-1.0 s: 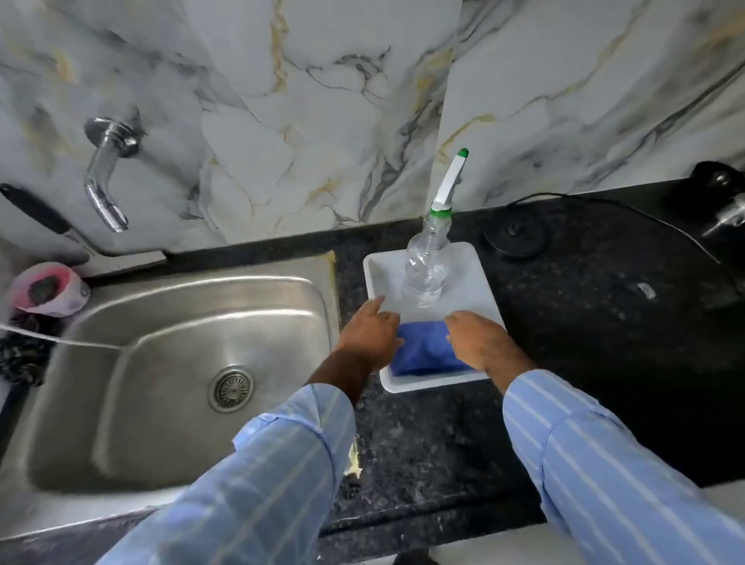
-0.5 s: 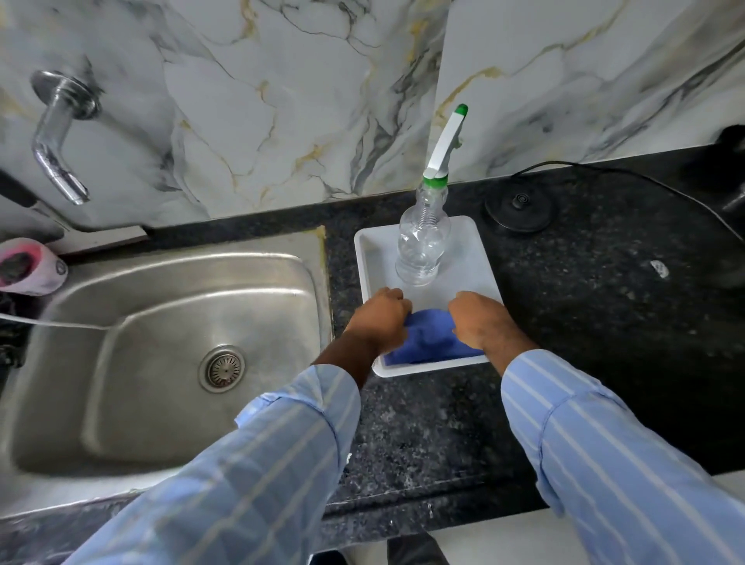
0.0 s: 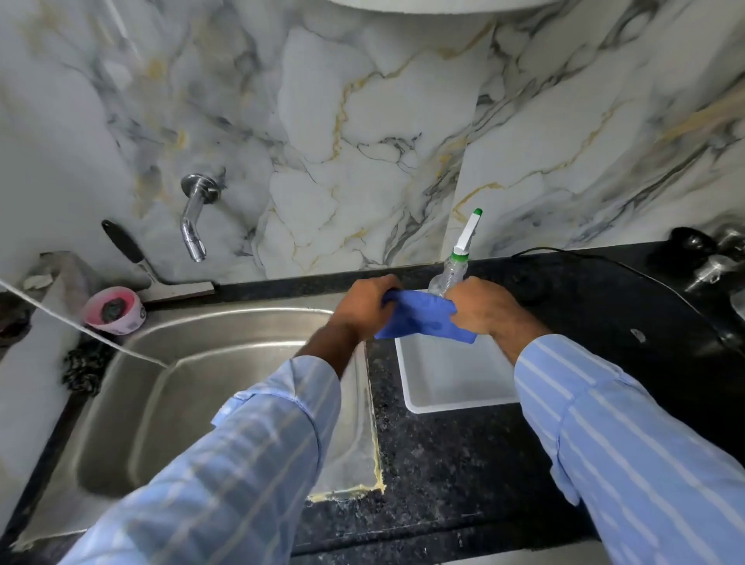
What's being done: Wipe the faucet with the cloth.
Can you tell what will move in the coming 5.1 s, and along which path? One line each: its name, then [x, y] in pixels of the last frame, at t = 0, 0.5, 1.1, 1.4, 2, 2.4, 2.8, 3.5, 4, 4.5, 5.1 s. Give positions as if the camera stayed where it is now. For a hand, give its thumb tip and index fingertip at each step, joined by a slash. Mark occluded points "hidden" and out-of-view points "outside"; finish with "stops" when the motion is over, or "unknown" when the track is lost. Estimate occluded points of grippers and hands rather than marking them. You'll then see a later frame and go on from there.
blue cloth: [421, 315] [272, 219] [200, 190] [222, 195] [216, 195] [215, 192] [214, 200] [206, 192] [209, 208] [204, 231] [201, 237]
left hand: [386, 302]/[397, 294] [218, 206]/[199, 190] [167, 182]/[155, 182] [214, 195]/[197, 197] [211, 189]/[214, 201] [214, 205]/[213, 210] [210, 189]/[215, 205] [213, 192]/[219, 202] [210, 206]/[213, 218] [209, 228]/[187, 228] [208, 239]/[183, 243]
right hand: [460, 308]/[458, 307] [305, 214]/[314, 210] [226, 177]/[240, 175] [203, 130]/[210, 112] [172, 61]/[156, 1] stops

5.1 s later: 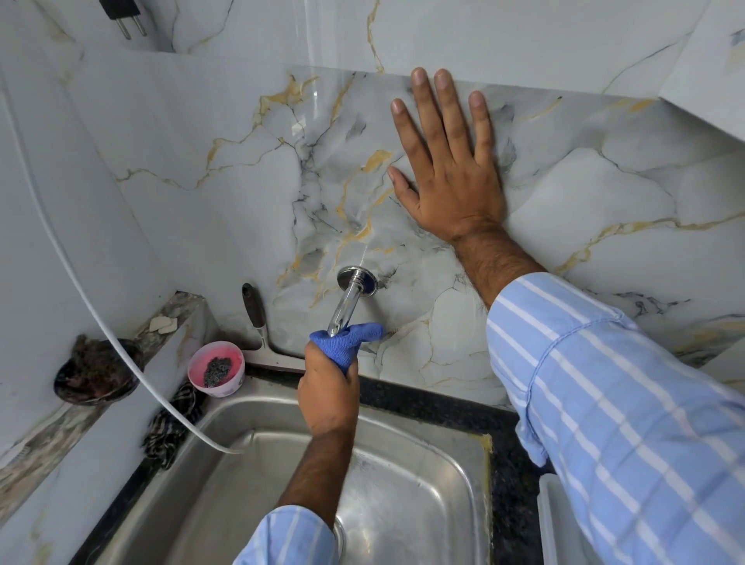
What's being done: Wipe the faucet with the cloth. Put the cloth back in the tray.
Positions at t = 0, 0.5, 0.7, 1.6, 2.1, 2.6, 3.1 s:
blue cloth: [343, 345] [344, 354] [344, 356] [380, 443] [403, 476] [504, 511] outside
left hand: [351, 351]/[322, 349] [354, 362]/[327, 350] [354, 363]/[327, 351] [381, 446]/[358, 386] [416, 480]/[368, 437] [450, 504]/[438, 490] outside
right hand: [401, 160]/[411, 94] [403, 159]/[414, 95] [401, 159]/[412, 94] [382, 221]/[392, 150] [414, 458]/[438, 460] [567, 498]/[578, 493] outside

